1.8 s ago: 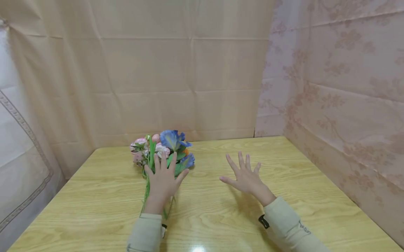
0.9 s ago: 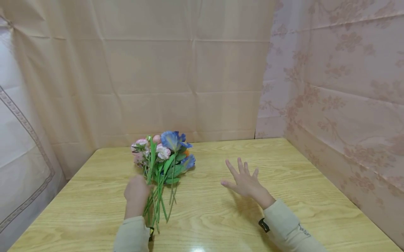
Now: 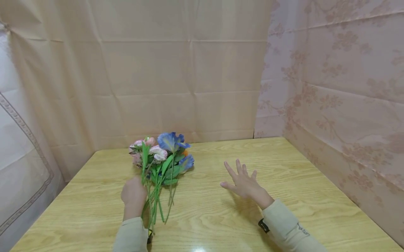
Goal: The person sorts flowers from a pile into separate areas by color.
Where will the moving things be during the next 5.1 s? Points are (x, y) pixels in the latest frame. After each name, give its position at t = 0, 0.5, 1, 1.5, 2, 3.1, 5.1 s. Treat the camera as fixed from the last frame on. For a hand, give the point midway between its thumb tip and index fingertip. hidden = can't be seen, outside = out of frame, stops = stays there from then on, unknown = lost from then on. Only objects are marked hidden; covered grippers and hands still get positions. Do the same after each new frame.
pink tulip with green leaves: (145, 162) (142, 162) (138, 157) (155, 145) (177, 150) (196, 154) hidden
left hand: (141, 188) (139, 188) (139, 184) (160, 176) (185, 176) (204, 183) (203, 188)

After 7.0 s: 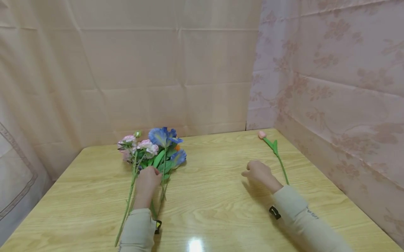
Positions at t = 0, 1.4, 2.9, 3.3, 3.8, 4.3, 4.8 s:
blue iris flower: (165, 143) (165, 144) (174, 129) (179, 128) (191, 130) (194, 131) (195, 133)
left hand: (162, 175) (165, 182) (177, 172) (186, 173) (196, 176) (201, 177) (203, 178)
right hand: (247, 173) (232, 179) (228, 180) (222, 179) (210, 178) (203, 183) (203, 183)

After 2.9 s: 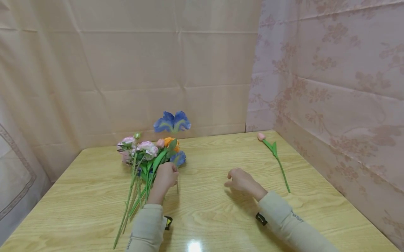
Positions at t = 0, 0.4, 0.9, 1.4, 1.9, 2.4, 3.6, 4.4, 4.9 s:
blue iris flower: (174, 130) (179, 130) (191, 132) (194, 133) (195, 135) (194, 136) (232, 131) (248, 141) (248, 146)
left hand: (177, 174) (185, 175) (195, 177) (201, 179) (203, 179) (205, 180) (206, 183) (205, 186) (206, 187)
right hand: (227, 182) (221, 180) (210, 180) (203, 184) (203, 185) (206, 186) (241, 170) (262, 174) (263, 175)

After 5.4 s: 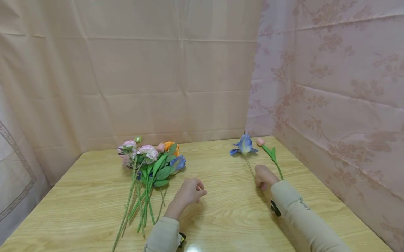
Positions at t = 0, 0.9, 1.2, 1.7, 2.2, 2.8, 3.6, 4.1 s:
pink ranunculus spray with green bud: (136, 160) (136, 160) (136, 160) (136, 160) (136, 160) (136, 160) (129, 156) (122, 146)
left hand: (206, 192) (201, 189) (194, 183) (172, 175) (138, 179) (131, 187) (119, 181) (119, 172)
right hand: (261, 181) (252, 179) (245, 178) (237, 184) (234, 186) (234, 188) (231, 191) (231, 191)

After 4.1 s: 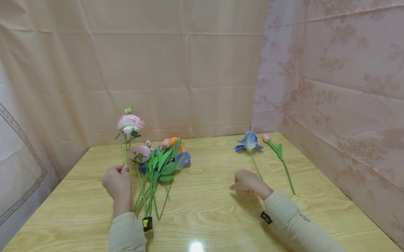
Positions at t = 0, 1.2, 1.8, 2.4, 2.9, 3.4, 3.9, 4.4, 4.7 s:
pink ranunculus spray with green bud: (128, 142) (171, 136) (186, 140) (192, 142) (195, 144) (213, 151) (216, 159) stops
left hand: (125, 168) (176, 162) (189, 166) (193, 167) (197, 168) (198, 172) (198, 174) stops
right hand: (235, 188) (211, 185) (198, 188) (200, 194) (205, 195) (217, 191) (222, 194) stops

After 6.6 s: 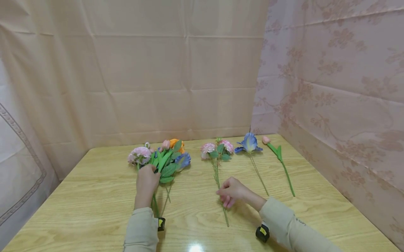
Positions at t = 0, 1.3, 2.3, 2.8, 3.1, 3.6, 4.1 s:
pink tulip with green leaves: (161, 165) (160, 167) (160, 161) (160, 154) (161, 151) (169, 147) (183, 150)
left hand: (158, 171) (156, 182) (154, 181) (159, 171) (161, 167) (172, 165) (187, 169)
right hand: (219, 196) (218, 197) (218, 199) (217, 198) (215, 199) (211, 194) (205, 190)

